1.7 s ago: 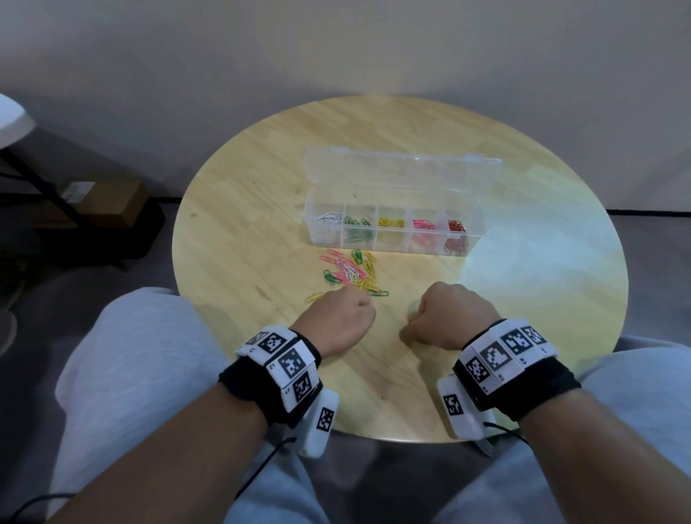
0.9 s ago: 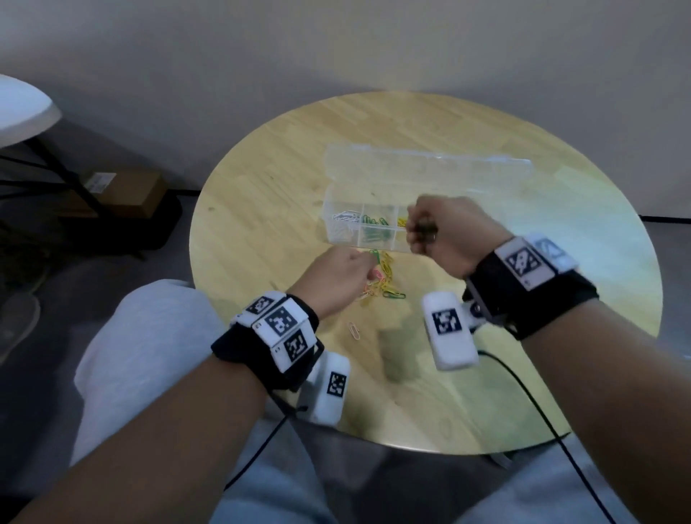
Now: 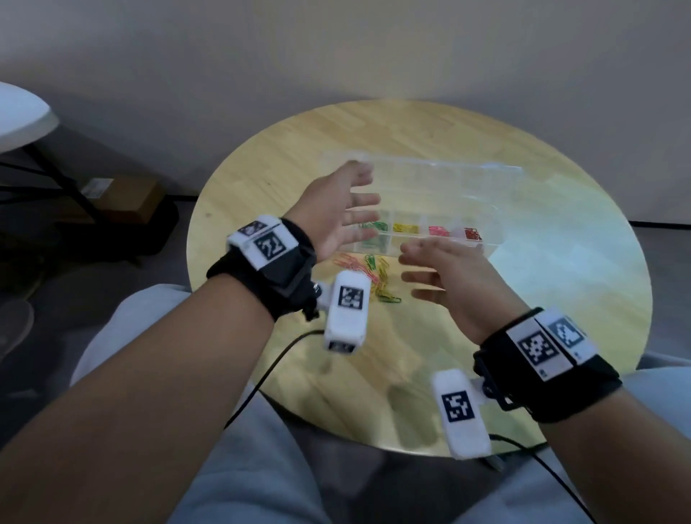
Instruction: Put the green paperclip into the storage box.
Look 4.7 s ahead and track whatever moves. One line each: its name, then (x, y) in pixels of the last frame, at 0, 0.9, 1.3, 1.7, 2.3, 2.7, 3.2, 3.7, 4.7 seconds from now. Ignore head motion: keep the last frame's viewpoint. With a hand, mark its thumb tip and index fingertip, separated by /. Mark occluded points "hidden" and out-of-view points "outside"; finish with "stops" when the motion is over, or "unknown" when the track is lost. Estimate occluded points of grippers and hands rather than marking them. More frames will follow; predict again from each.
green paperclip: (390, 299) (401, 331) (402, 328) (406, 329) hidden hidden hidden hidden hidden
left hand: (370, 167)/(375, 185) (340, 287)/(353, 282) (339, 289)/(348, 285) (342, 292)/(346, 295) (342, 285)/(340, 291) (337, 274)/(344, 271) (312, 256)/(319, 263) (331, 262)/(331, 275) (337, 262)/(351, 274)
right hand: (408, 245)/(398, 248) (418, 332)/(405, 333) (418, 331)/(408, 322) (412, 339)/(411, 310) (414, 339)/(428, 342) (446, 299)/(465, 281) (392, 257)/(398, 258) (369, 260)/(375, 268) (381, 260)/(384, 267)

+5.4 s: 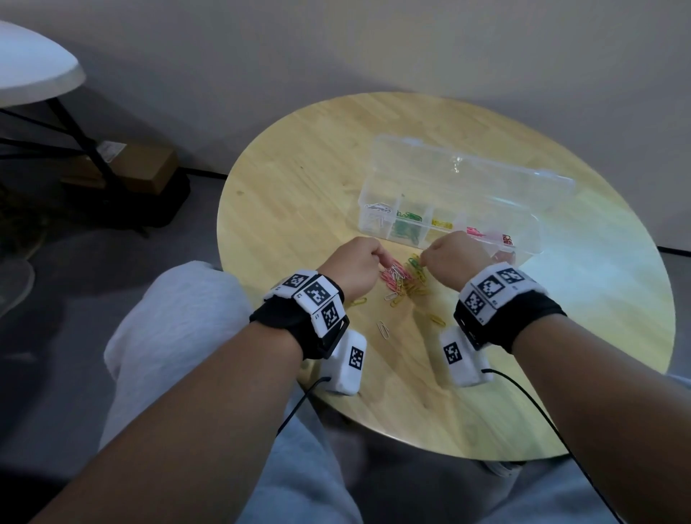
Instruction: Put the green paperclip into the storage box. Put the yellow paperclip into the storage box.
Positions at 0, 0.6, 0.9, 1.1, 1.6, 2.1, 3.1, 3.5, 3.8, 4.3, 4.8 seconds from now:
bunch of green paperclips: (415, 265) (442, 262) (457, 261) (466, 260) (436, 207) (413, 214) hidden hidden hidden hidden hidden
yellow paperclip: (358, 301) (358, 301) (358, 301) (358, 301) (358, 301) (358, 301) (358, 301) (363, 308) (374, 306) hidden hidden
yellow paperclip: (437, 321) (437, 321) (437, 321) (437, 321) (437, 321) (437, 321) (434, 324) (433, 326) (433, 326) (454, 323) hidden
left hand: (370, 254)/(391, 268) (390, 261)/(387, 286) (389, 269)/(385, 290) (388, 269)/(384, 289) (388, 269)/(382, 288) (396, 223)/(401, 235) (370, 239)/(375, 219) (352, 303)/(364, 298) (364, 305)/(372, 300) (378, 308)/(383, 309) (389, 289)/(400, 293)
right hand: (425, 256)/(423, 267) (435, 255)/(447, 259) (447, 256)/(435, 267) (458, 257)/(455, 257) (439, 180)/(411, 187) (452, 133)/(426, 182) (449, 307)/(446, 308) (444, 328)/(441, 330) (443, 331)/(443, 333) (448, 314)/(434, 315) (429, 320)/(408, 303)

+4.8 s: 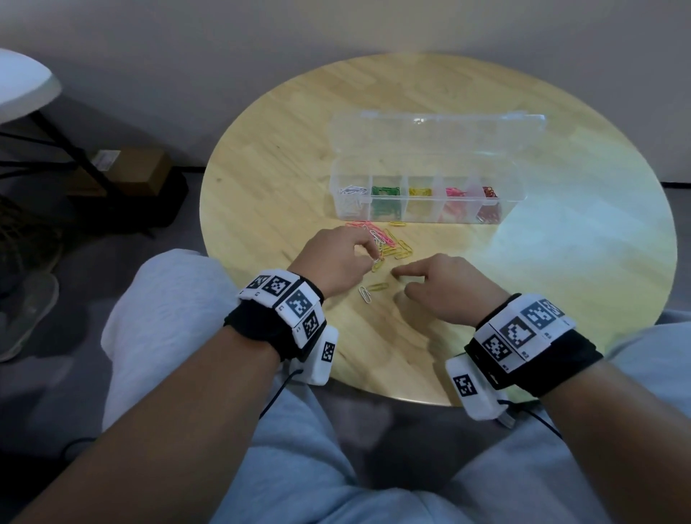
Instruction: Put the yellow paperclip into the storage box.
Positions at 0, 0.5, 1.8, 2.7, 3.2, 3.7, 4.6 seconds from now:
left hand: (365, 255)/(377, 258) (369, 276)/(378, 273) (364, 214)/(365, 225) (434, 155)/(439, 158) (378, 258)/(393, 249) (388, 278)/(397, 262) (390, 299)/(385, 291)
right hand: (408, 281)/(388, 267) (400, 298)/(380, 288) (464, 221)/(449, 213) (508, 180)/(488, 179) (421, 265)/(398, 250) (427, 282)/(422, 282) (450, 248)/(445, 246)

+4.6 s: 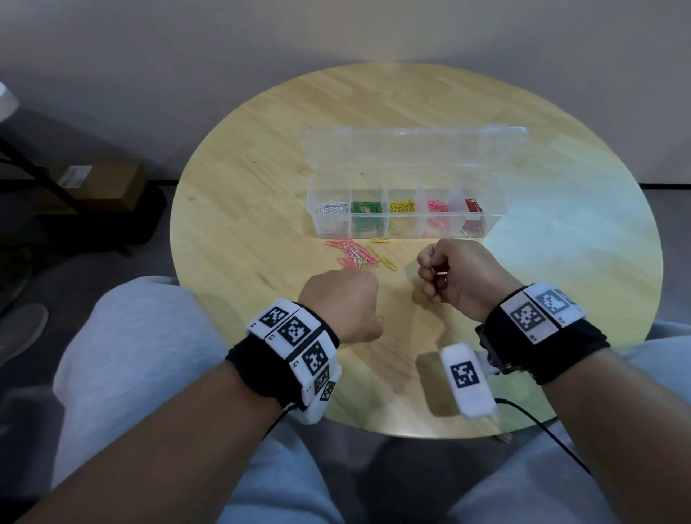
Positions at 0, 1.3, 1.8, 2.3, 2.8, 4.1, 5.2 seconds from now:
left hand: (373, 322)/(368, 313) (360, 311)/(356, 303) (336, 228)/(318, 231) (333, 226)/(334, 237) (371, 264)/(345, 269) (368, 277)/(357, 296) (390, 209)/(394, 219)
right hand: (434, 267)/(428, 266) (398, 322)/(418, 318) (435, 245)/(452, 253) (398, 242)/(379, 232) (405, 287)/(407, 291) (404, 191)/(404, 197) (432, 246)/(420, 252)

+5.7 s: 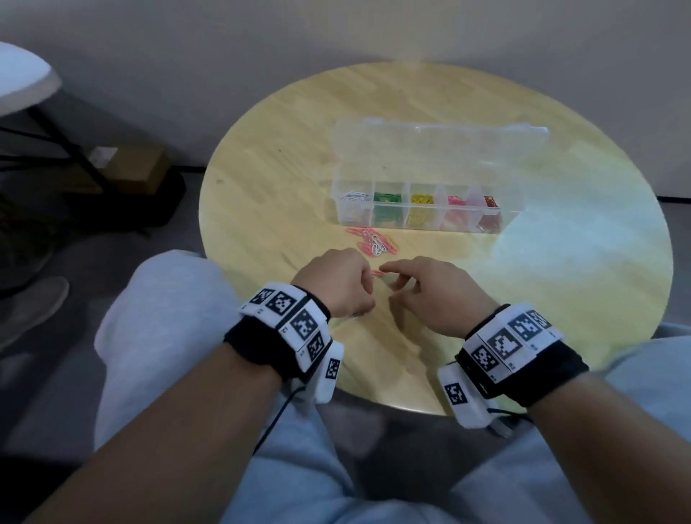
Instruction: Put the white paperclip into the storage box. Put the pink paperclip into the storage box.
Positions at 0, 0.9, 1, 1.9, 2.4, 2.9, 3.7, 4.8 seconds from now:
pink paperclip: (378, 272) (421, 306) stops
left hand: (368, 306)/(369, 298) (353, 282)/(372, 262) (355, 280)/(368, 267) (358, 250)/(356, 268) (368, 284)/(352, 284) (337, 214)/(324, 221) (344, 169)/(335, 176) (358, 252)/(380, 233)
right hand: (396, 292)/(378, 265) (406, 263)/(390, 256) (395, 257)/(376, 239) (410, 296)/(406, 294) (419, 277)/(412, 260) (405, 301)/(397, 296) (392, 181)/(385, 182) (387, 245)/(367, 247)

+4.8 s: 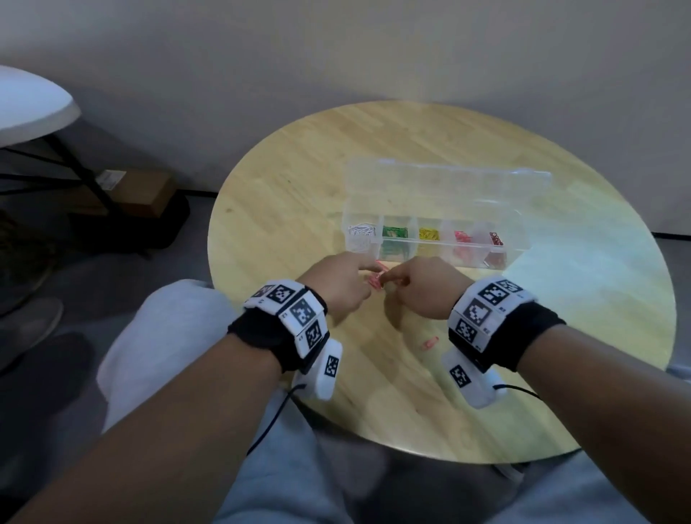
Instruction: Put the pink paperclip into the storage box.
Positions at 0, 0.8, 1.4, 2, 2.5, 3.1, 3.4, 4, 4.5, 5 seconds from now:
left hand: (367, 286)/(388, 268) (356, 285)/(376, 263) (368, 297)/(367, 300) (363, 298)/(352, 296) (358, 297)/(358, 281) (357, 248)/(363, 242) (359, 225)/(365, 211) (363, 291)/(352, 292) (378, 310)/(381, 306) (379, 311)/(383, 294)
right hand: (395, 280)/(375, 280) (415, 315)/(403, 311) (422, 335)/(425, 336) (417, 355)/(430, 350) (412, 348)/(417, 336) (398, 233)/(393, 231) (381, 217)/(372, 203) (417, 287)/(412, 283) (411, 289)/(411, 293) (434, 289)/(424, 290)

